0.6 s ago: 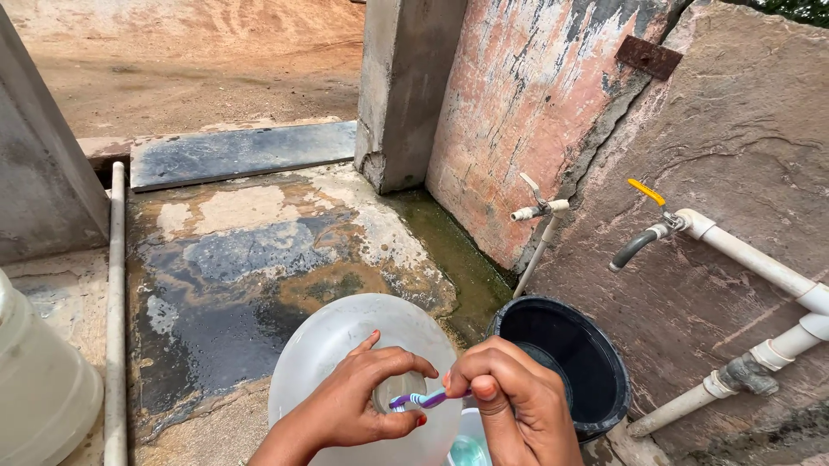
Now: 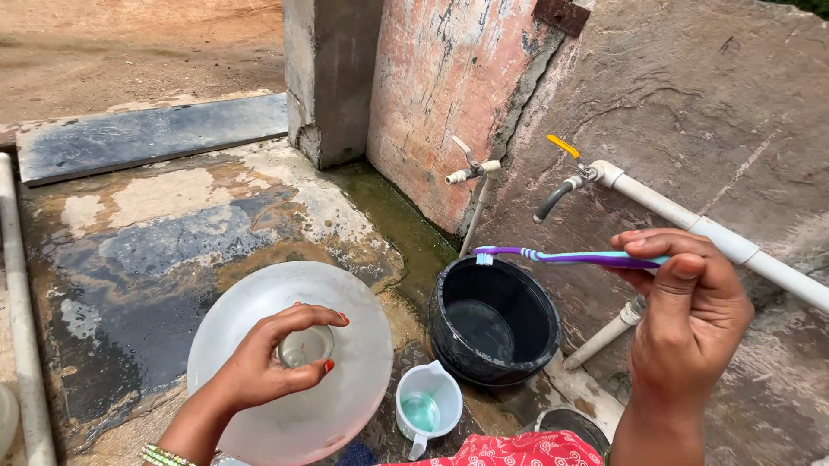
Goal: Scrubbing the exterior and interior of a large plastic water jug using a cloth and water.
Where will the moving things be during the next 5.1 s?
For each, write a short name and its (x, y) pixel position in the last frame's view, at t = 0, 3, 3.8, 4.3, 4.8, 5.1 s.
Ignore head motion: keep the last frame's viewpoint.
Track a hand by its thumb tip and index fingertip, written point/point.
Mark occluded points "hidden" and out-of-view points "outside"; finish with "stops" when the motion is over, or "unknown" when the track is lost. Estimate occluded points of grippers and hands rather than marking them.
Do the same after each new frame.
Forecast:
large translucent plastic water jug: (291, 362) (124, 331) (204, 334) (243, 353) (273, 351) (268, 279)
purple and teal toothbrush: (576, 258) (430, 407) stops
left hand: (321, 367)/(341, 329) (63, 259)/(40, 249) outside (34, 346)/(32, 311) (40, 334)/(50, 352) (7, 325)/(35, 333)

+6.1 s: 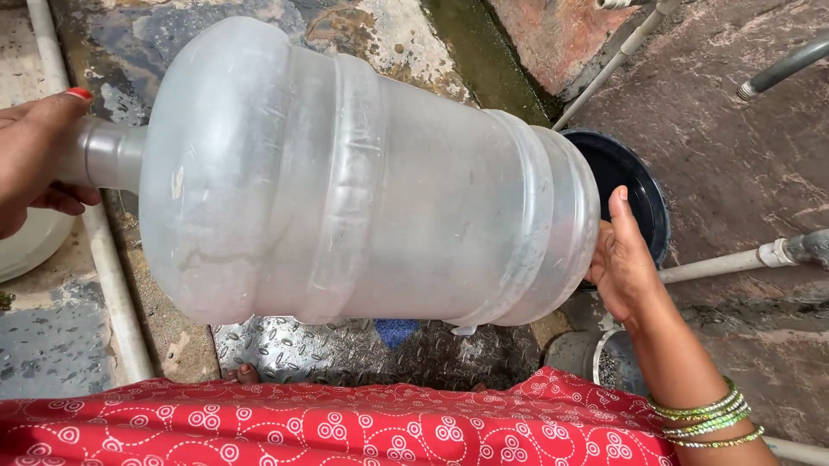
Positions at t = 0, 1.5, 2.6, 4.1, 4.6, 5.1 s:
large translucent plastic water jug: (363, 192) (378, 204) (342, 130) (240, 184) (258, 175) (291, 159)
blue scrubbing cloth: (395, 330) (395, 330) (395, 330) (395, 330) (395, 330) (411, 306)
right hand: (627, 194)/(557, 218) (672, 180)/(607, 181) (763, 172)/(614, 174) (466, 279)/(451, 270) (409, 367)/(428, 361) (406, 322)/(424, 309)

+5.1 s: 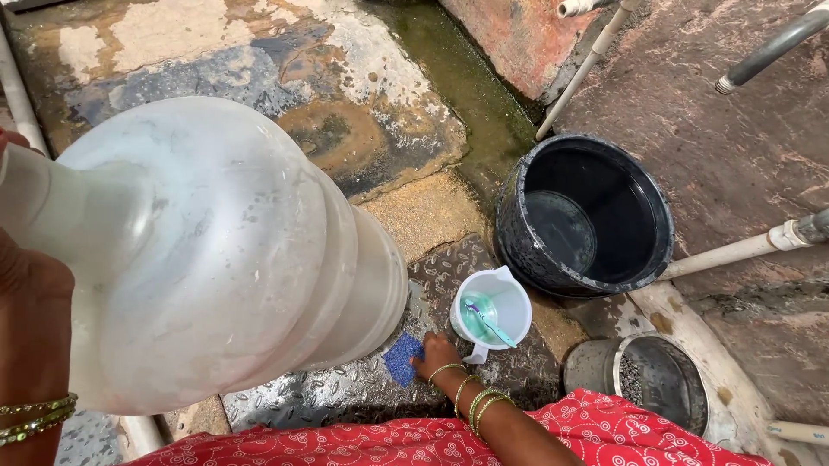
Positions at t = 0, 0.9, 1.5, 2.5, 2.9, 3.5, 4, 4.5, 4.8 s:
large translucent plastic water jug: (227, 259) (245, 265) (300, 301) (287, 292) (295, 291) (297, 298) (281, 287) (243, 294) (233, 294)
blue scrubbing cloth: (403, 359) (439, 198) (366, 300) (372, 206) (403, 201) (427, 254) (418, 273) (322, 271) (341, 267)
left hand: (21, 210)/(42, 149) (209, 143)/(165, 128) (344, 187)/(317, 162) (351, 190)/(321, 167) (343, 206)/(323, 177) (339, 206)/(322, 178) (268, 181)/(253, 152) (131, 205)/(120, 203) (122, 207)/(107, 205)
right hand: (411, 364)/(428, 346) (428, 217)/(436, 184) (355, 289)/(360, 275) (349, 246)/(356, 193) (411, 210)/(404, 184) (429, 245)/(408, 228) (447, 259)/(413, 245) (329, 292)/(347, 231) (385, 248)/(384, 249)

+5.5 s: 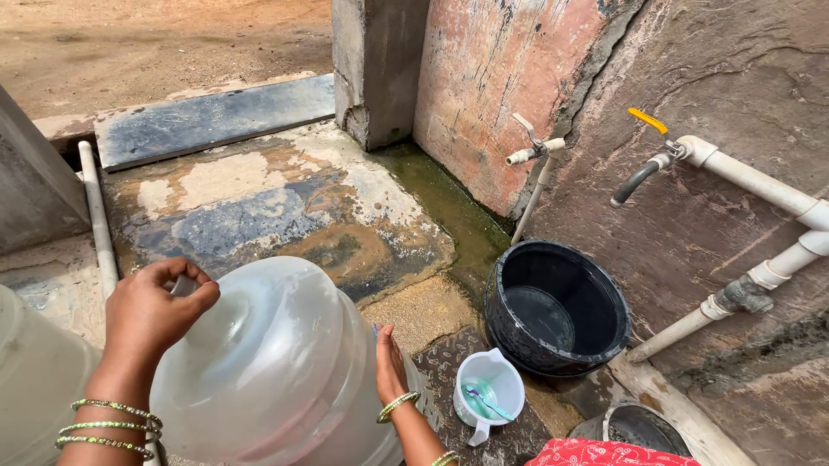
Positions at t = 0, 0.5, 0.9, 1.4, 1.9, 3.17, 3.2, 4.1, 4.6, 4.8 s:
large translucent plastic water jug: (278, 369) (271, 367) (276, 357) (274, 363) (273, 351) (281, 359) (279, 358) (283, 339) (294, 328) (303, 331)
blue scrubbing cloth: (377, 333) (407, 351) (367, 332) (380, 337) hidden (320, 347) (318, 360) (349, 313) (304, 263) (290, 248)
left hand: (212, 291)/(201, 288) (183, 293)/(171, 292) (183, 291)/(168, 292) (191, 289)/(184, 285) (171, 279)/(158, 286) (178, 283)/(164, 286) (177, 283)/(163, 286) (238, 275)/(198, 270) (246, 260)/(216, 259) (245, 255)/(220, 260)
right hand: (392, 327)/(383, 322) (407, 341)/(398, 342) (368, 347)/(380, 318) (391, 342)/(385, 321) (437, 356)/(414, 371) (318, 379)/(337, 321) (308, 398)/(336, 332) (348, 336)/(363, 291) (289, 289)/(294, 254) (264, 283)/(270, 255)

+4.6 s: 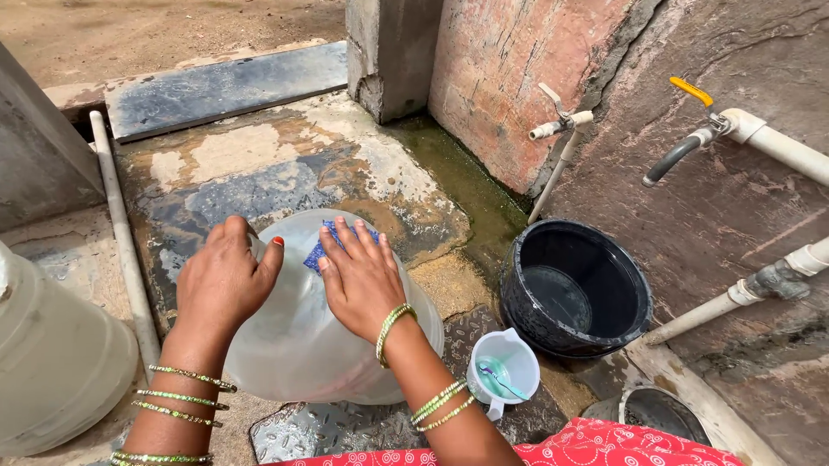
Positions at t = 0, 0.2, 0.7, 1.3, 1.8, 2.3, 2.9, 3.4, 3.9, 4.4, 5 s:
large translucent plastic water jug: (324, 311) (333, 313) (318, 324) (309, 325) (303, 333) (300, 328) (302, 316) (301, 321) (302, 324) (303, 327) (314, 320)
blue scrubbing cloth: (332, 246) (315, 231) (397, 317) (399, 309) (366, 332) (432, 343) (434, 381) (381, 322) (426, 329) (449, 362) (387, 342)
left hand: (275, 244)/(244, 243) (274, 238)/(248, 244) (258, 245)/(237, 247) (232, 255)/(216, 253) (215, 270)/(210, 267) (209, 254)/(200, 255) (204, 245)/(186, 249) (204, 264)/(174, 258) (214, 264)/(190, 261) (212, 268)/(188, 260) (247, 270)/(205, 250)
right hand: (319, 272)/(321, 237) (293, 267)/(296, 238) (378, 351)/(402, 312) (398, 333)/(409, 299) (373, 353)/(387, 301) (404, 365)/(415, 344) (462, 362)/(436, 376) (379, 348)/(396, 307) (412, 340)/(425, 322) (448, 342)/(446, 351) (382, 377)/(401, 328)

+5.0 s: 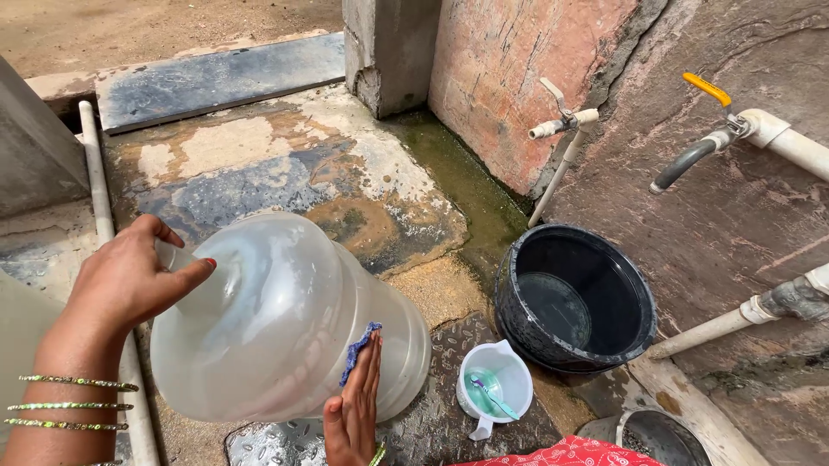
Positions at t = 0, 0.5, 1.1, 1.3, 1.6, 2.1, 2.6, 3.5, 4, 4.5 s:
large translucent plastic water jug: (282, 324) (276, 330) (284, 329) (287, 332) (295, 323) (314, 321) (286, 321) (288, 318) (282, 325) (277, 320)
blue scrubbing cloth: (359, 352) (368, 285) (348, 258) (315, 367) (336, 261) (248, 319) (341, 310) (363, 332) (408, 341) (402, 313)
left hand: (210, 268)/(168, 244) (225, 264)/(186, 247) (227, 271)/(192, 253) (232, 266)/(193, 249) (251, 255)/(218, 241) (253, 228)/(255, 238) (225, 233)/(240, 233) (226, 253)/(215, 253) (215, 261)/(203, 258) (206, 264)/(193, 257)
right hand: (347, 392)/(378, 337) (396, 298)/(379, 280) (375, 265)/(356, 243) (308, 378)/(336, 324) (317, 292)/(338, 249) (202, 407)/(214, 333) (310, 361)/(350, 293) (348, 365)/(378, 324) (391, 351)/(419, 339) (399, 331)/(413, 309)

